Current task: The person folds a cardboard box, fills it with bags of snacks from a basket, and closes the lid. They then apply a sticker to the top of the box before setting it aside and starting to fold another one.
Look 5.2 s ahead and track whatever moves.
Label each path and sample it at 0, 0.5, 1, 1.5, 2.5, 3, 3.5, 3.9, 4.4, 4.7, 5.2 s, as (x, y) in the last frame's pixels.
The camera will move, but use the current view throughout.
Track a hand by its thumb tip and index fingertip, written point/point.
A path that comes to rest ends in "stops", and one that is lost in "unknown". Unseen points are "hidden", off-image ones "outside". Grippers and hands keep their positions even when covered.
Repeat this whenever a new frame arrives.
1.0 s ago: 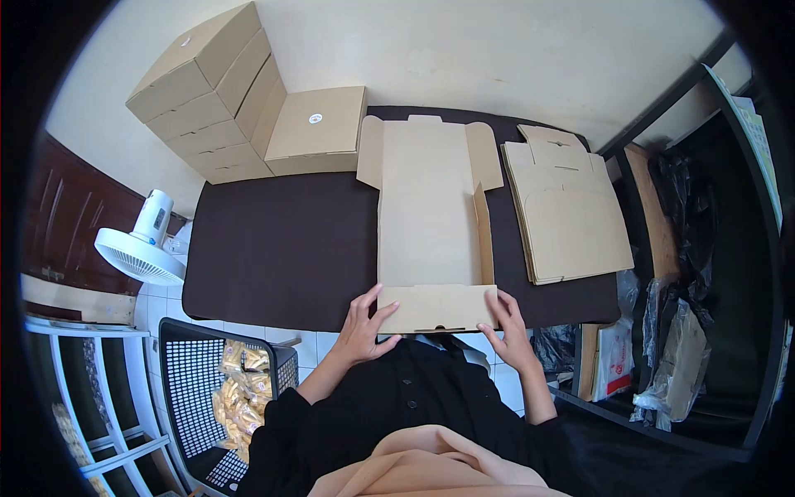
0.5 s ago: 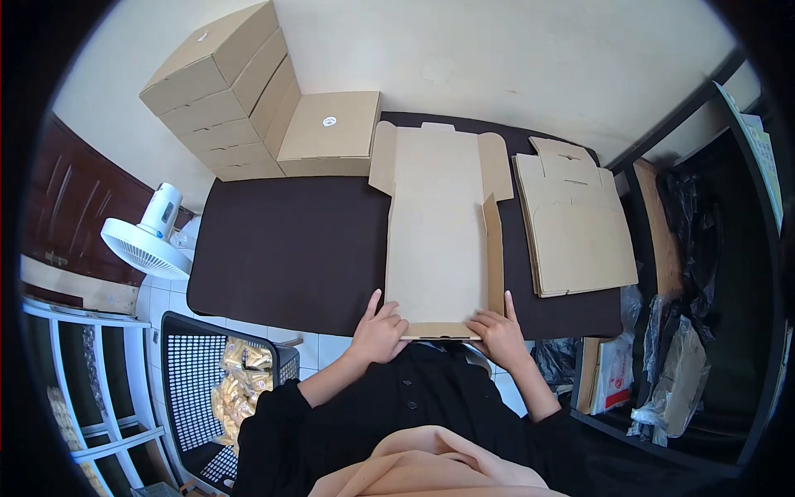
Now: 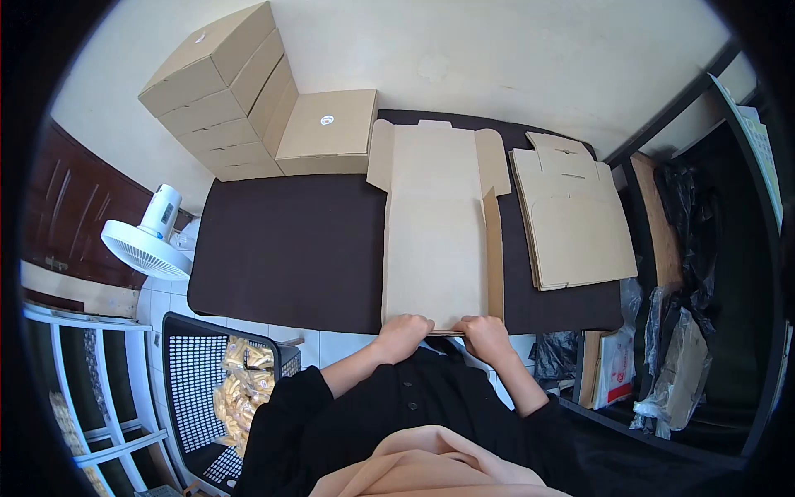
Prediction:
clear bag of yellow snack sticks: hidden hidden hidden hidden hidden hidden hidden (251, 400) (285, 308) (333, 294) (360, 294)
left hand: (417, 333)/(425, 327) (431, 326)/(433, 302) (389, 287)/(384, 249) (396, 259)/(386, 244) (270, 397)/(263, 401) (305, 404)/(300, 403) (309, 423)/(303, 420) (238, 408)/(238, 402) (274, 344)/(275, 319) (327, 325)/(318, 300) (355, 341)/(361, 332)
right hand: (466, 337)/(460, 333) (465, 321)/(469, 296) (494, 274)/(498, 244) (494, 255)/(496, 235) (295, 398)/(271, 392) (297, 398)/(277, 392) (307, 391)/(286, 383) (314, 378)/(298, 366) (303, 330)/(302, 301) (347, 310)/(345, 288) (374, 299)/(376, 270)

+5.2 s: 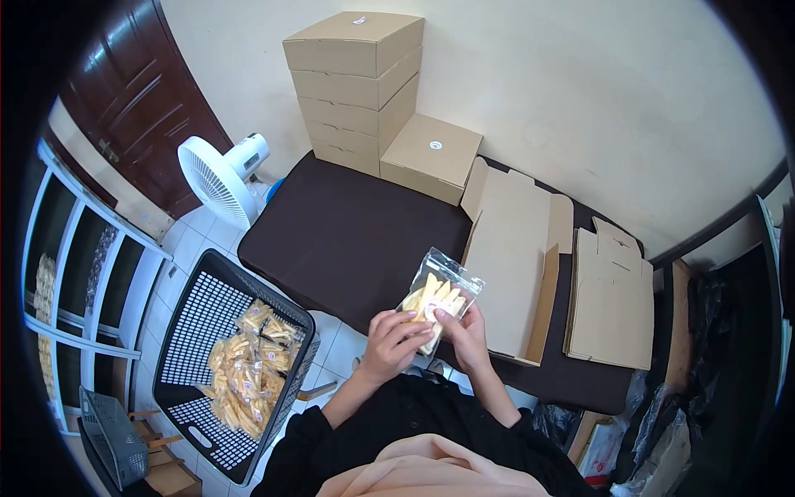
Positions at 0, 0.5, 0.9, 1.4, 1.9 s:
clear bag of yellow snack sticks: (439, 299) (476, 310) (474, 309) (449, 305) (448, 305)
left hand: (411, 340)/(426, 333) (274, 331)/(253, 317) (265, 384)/(246, 392) (275, 400)/(264, 406) (278, 412)/(268, 406)
right hand: (446, 309)/(451, 287) (482, 303)/(494, 292) (470, 314)/(503, 295) (443, 322)/(453, 299) (365, 350)/(359, 332)

